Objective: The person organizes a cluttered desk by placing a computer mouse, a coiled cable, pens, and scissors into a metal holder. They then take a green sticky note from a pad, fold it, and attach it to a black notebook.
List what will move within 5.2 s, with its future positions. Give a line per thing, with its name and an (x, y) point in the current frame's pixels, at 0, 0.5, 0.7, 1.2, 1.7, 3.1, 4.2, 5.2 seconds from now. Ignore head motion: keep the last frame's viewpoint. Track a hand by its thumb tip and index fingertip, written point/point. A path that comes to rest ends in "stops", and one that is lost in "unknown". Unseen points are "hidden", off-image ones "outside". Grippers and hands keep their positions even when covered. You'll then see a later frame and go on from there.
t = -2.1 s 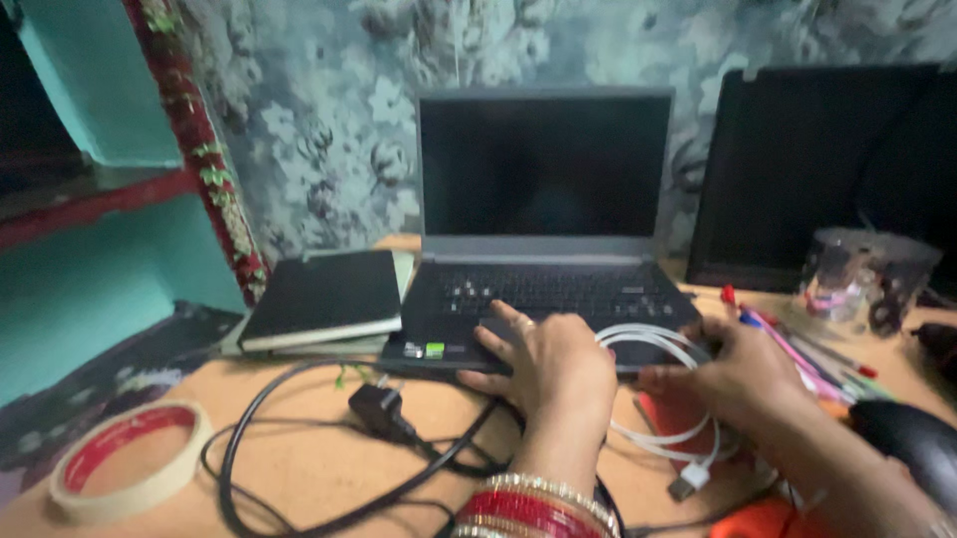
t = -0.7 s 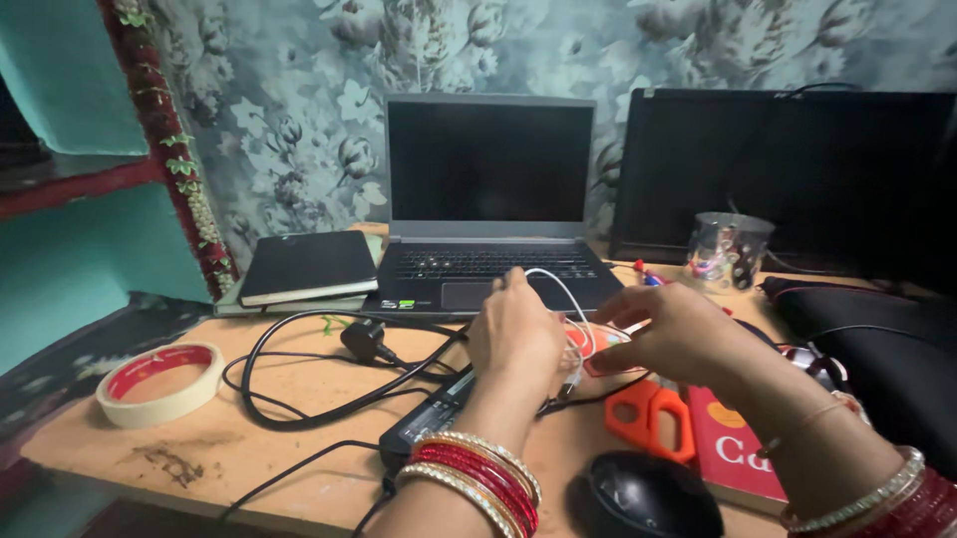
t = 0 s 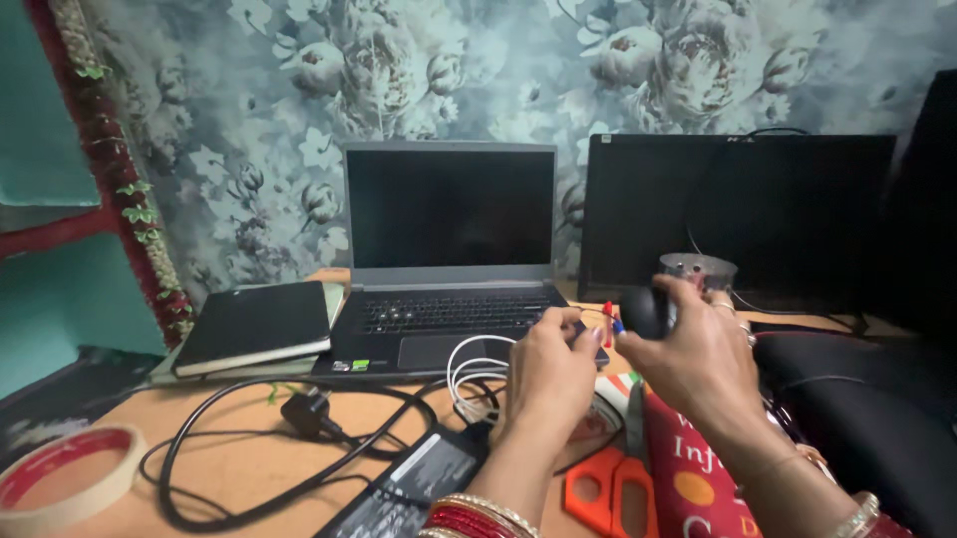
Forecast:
black computer mouse: (644, 312) (601, 256) (576, 222) (579, 209) (591, 223) (619, 285) (664, 320) hidden
left hand: (597, 325)/(574, 312) (611, 288)/(598, 254) (584, 252)/(553, 223) (573, 240)/(556, 212) (588, 253)/(562, 223) (612, 297)/(595, 287) (651, 356)/(636, 317) (581, 334)/(566, 302)
right hand: (621, 337)/(665, 276) (628, 258)/(634, 231) (610, 261)/(617, 229) (599, 257)/(607, 223) (611, 270)/(619, 237) (637, 305)/(646, 289) (682, 327)/(689, 314) (587, 325)/(596, 298)

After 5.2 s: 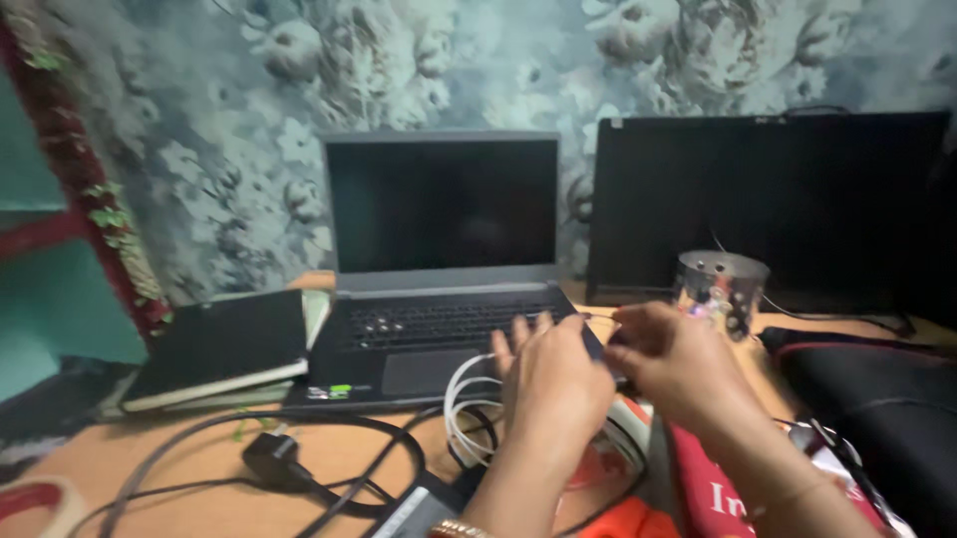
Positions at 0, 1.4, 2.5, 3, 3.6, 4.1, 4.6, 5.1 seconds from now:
left hand: (594, 359)/(575, 320) (467, 371)/(316, 360) (475, 403)/(322, 373) (419, 232)/(354, 245) (397, 235)/(321, 216) (389, 239)/(322, 234) (388, 242)/(317, 226) (373, 265)/(316, 229)
right hand: (601, 347)/(610, 313) (567, 405)/(627, 356) (564, 389)/(606, 353) (532, 276)/(574, 259) (483, 261)/(536, 212) (510, 259)/(568, 228) (509, 260)/(560, 224) (532, 241)/(571, 237)

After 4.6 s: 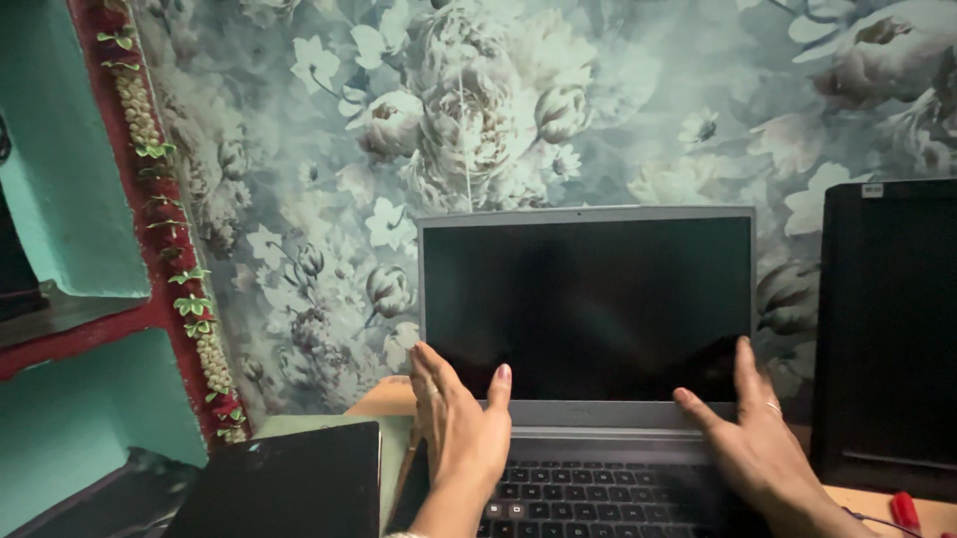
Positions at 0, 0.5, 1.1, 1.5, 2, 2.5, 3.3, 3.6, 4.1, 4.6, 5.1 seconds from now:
left hand: (504, 365)/(412, 339) (483, 399)/(411, 342) (556, 380)/(470, 314) (886, 436)/(769, 339) outside/(903, 360) outside/(930, 365) outside unknown
right hand: (678, 393)/(753, 339) (726, 375)/(781, 365) (742, 368)/(809, 325) outside outside outside unknown

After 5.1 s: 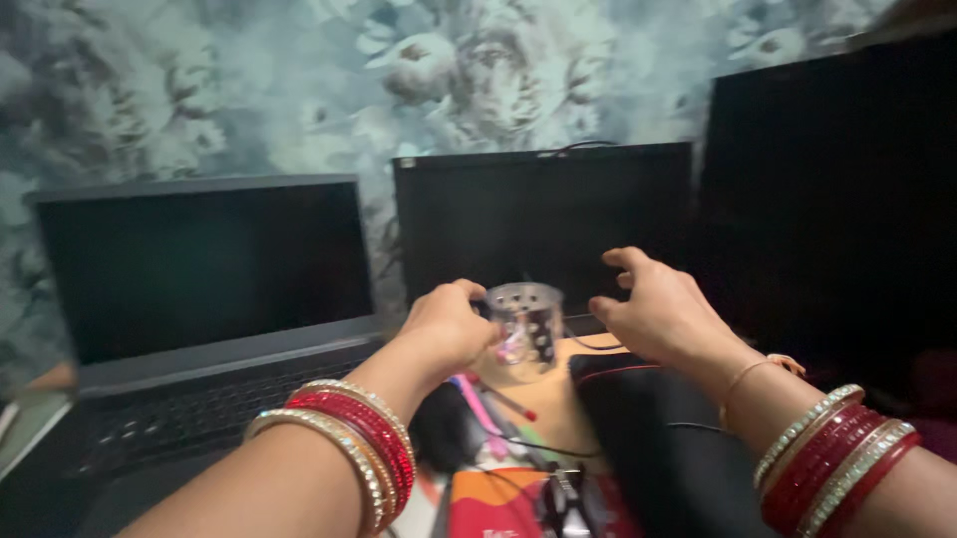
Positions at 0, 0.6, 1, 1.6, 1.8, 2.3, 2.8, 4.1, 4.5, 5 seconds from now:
coiled white cable: (295, 517) (295, 517) (295, 517) (295, 517) (275, 516) (296, 445) (318, 395) (432, 345) (440, 333) (327, 316)
left hand: (504, 334)/(479, 294) (373, 422)/(369, 364) (339, 435)/(332, 375) outside/(226, 512) outside (210, 448)/(218, 466) (204, 377)/(207, 368) (357, 326)/(386, 339) (359, 313)/(378, 330) (223, 304)/(268, 328)
right hand: (596, 305)/(616, 257) (409, 474)/(428, 376) (407, 437)/(449, 374) outside/(265, 534) outside (271, 445)/(306, 429) (324, 346)/(314, 322) (454, 326)/(461, 301) (482, 318)/(483, 306) (287, 441)/(341, 345)

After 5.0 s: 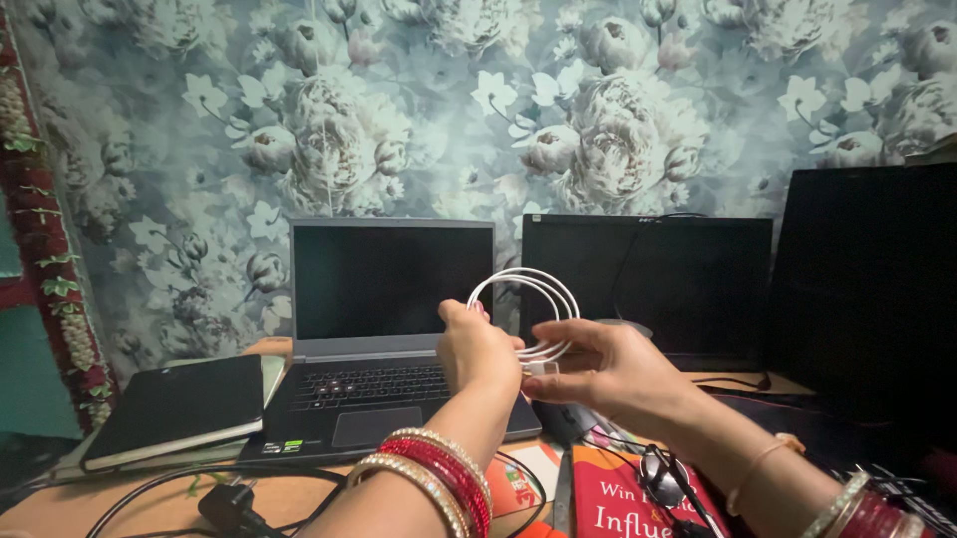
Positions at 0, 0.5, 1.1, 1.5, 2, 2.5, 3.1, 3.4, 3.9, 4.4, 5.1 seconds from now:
black computer mouse: (565, 418) (565, 418) (565, 418) (565, 418) (565, 418) (565, 418) (565, 418) (565, 418) (565, 418) (581, 425) (576, 461)
coiled white cable: (523, 317) (546, 314) (588, 311) (615, 294) (630, 290) (627, 308) (629, 318) (629, 323) stops
left hand: (467, 300)/(482, 320) (496, 305)/(508, 321) (552, 334)/(556, 343) (577, 304)/(577, 295) (593, 297)/(595, 281) (601, 322)/(595, 290) (600, 327)/(614, 286) (616, 328)/(620, 307) (626, 347)/(593, 298) (626, 436)/(578, 401) (582, 382)/(575, 367)
right hand: (528, 383)/(537, 336) (553, 364)/(549, 352) (606, 334)/(613, 324) (638, 308)/(643, 290) (654, 298)/(655, 287) (646, 318)/(647, 318) (636, 331)/(637, 323) (641, 328)/(637, 325) (641, 333)/(641, 305) (638, 379)/(614, 364) (635, 403)/(625, 391)

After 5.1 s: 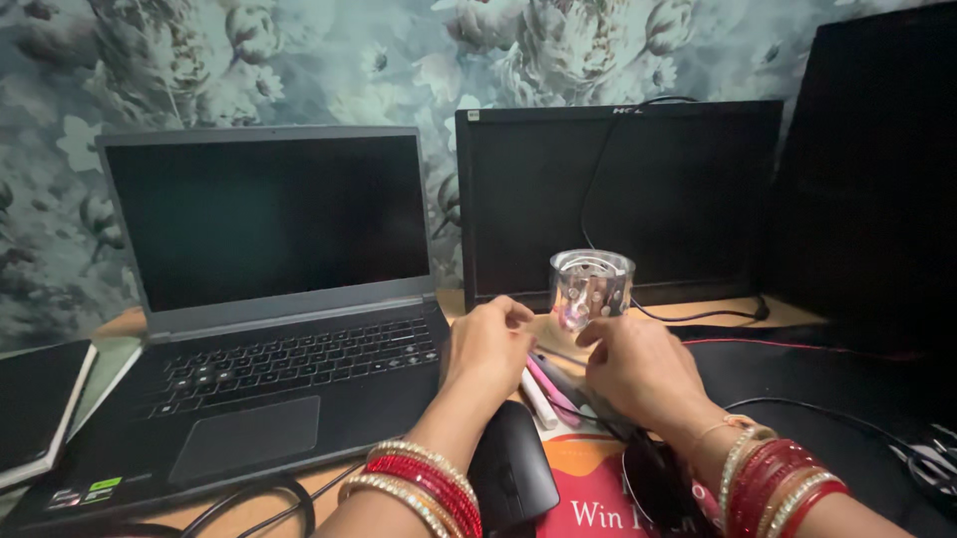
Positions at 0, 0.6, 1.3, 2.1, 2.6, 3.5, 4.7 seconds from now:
clear pen with red cap: (556, 354) (549, 291) (537, 266) (564, 252) (560, 249) (628, 209) (612, 265)
clear pen with black cap: (583, 395) (583, 395) (547, 370) (563, 275) (560, 268) (632, 212) hidden
left hand: (531, 337)/(523, 317) (529, 323)/(529, 311) (526, 317)/(530, 308) (546, 308)/(554, 294) (550, 310)/(556, 301) (565, 319)/(566, 276) (524, 350)/(510, 342)
right hand: (600, 359)/(587, 343) (582, 249)/(586, 217) (568, 376)/(584, 373) (576, 258)/(571, 249) (564, 275)/(555, 269) (606, 233)/(618, 230) (546, 330)/(548, 324)

